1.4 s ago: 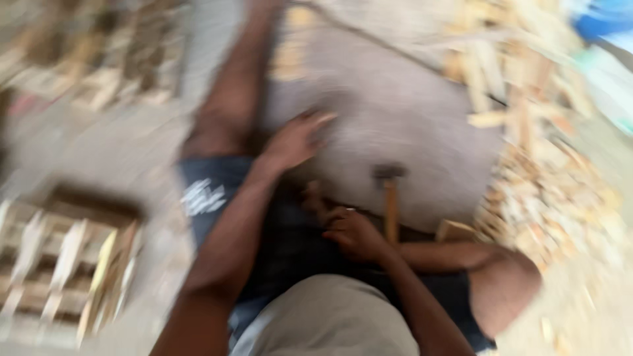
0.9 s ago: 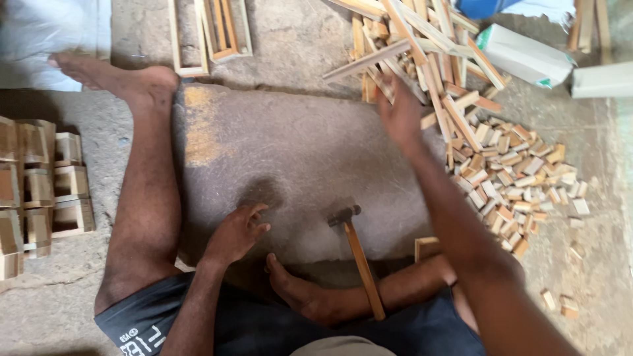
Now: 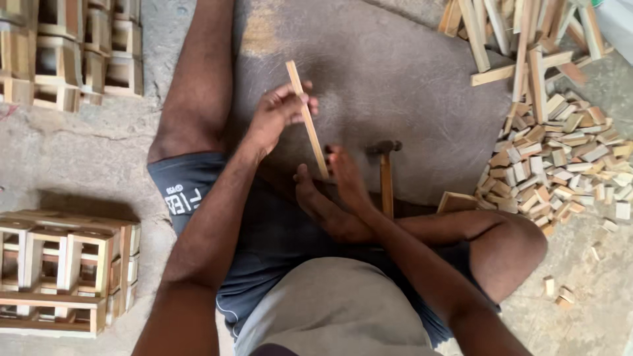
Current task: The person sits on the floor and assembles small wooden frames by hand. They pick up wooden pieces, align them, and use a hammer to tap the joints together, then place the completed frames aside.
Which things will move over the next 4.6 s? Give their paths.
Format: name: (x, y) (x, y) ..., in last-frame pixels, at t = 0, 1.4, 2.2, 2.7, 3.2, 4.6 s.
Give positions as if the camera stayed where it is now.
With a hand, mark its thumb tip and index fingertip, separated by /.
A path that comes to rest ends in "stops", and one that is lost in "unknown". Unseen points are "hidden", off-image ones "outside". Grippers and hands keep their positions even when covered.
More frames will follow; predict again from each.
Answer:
long wooden strip: (308, 120) (258, 125) (289, 110) (296, 115) (291, 115) (293, 109)
small wooden block: hidden hidden (345, 122) (339, 119) (332, 116) (259, 81)
wooden-handled hammer: (386, 178) (386, 178) (386, 178) (386, 178) (385, 172) (387, 193)
left hand: (301, 105)/(307, 96) (236, 76)/(255, 75) (341, 120)/(341, 99) (338, 126)/(341, 109) (335, 124)/(339, 109) (265, 92)/(247, 97)
right hand: (336, 179)/(327, 177) (499, 153)/(518, 148) (343, 129)/(346, 112) (337, 127)/(340, 110) (376, 180)/(379, 180) (458, 168)/(463, 163)

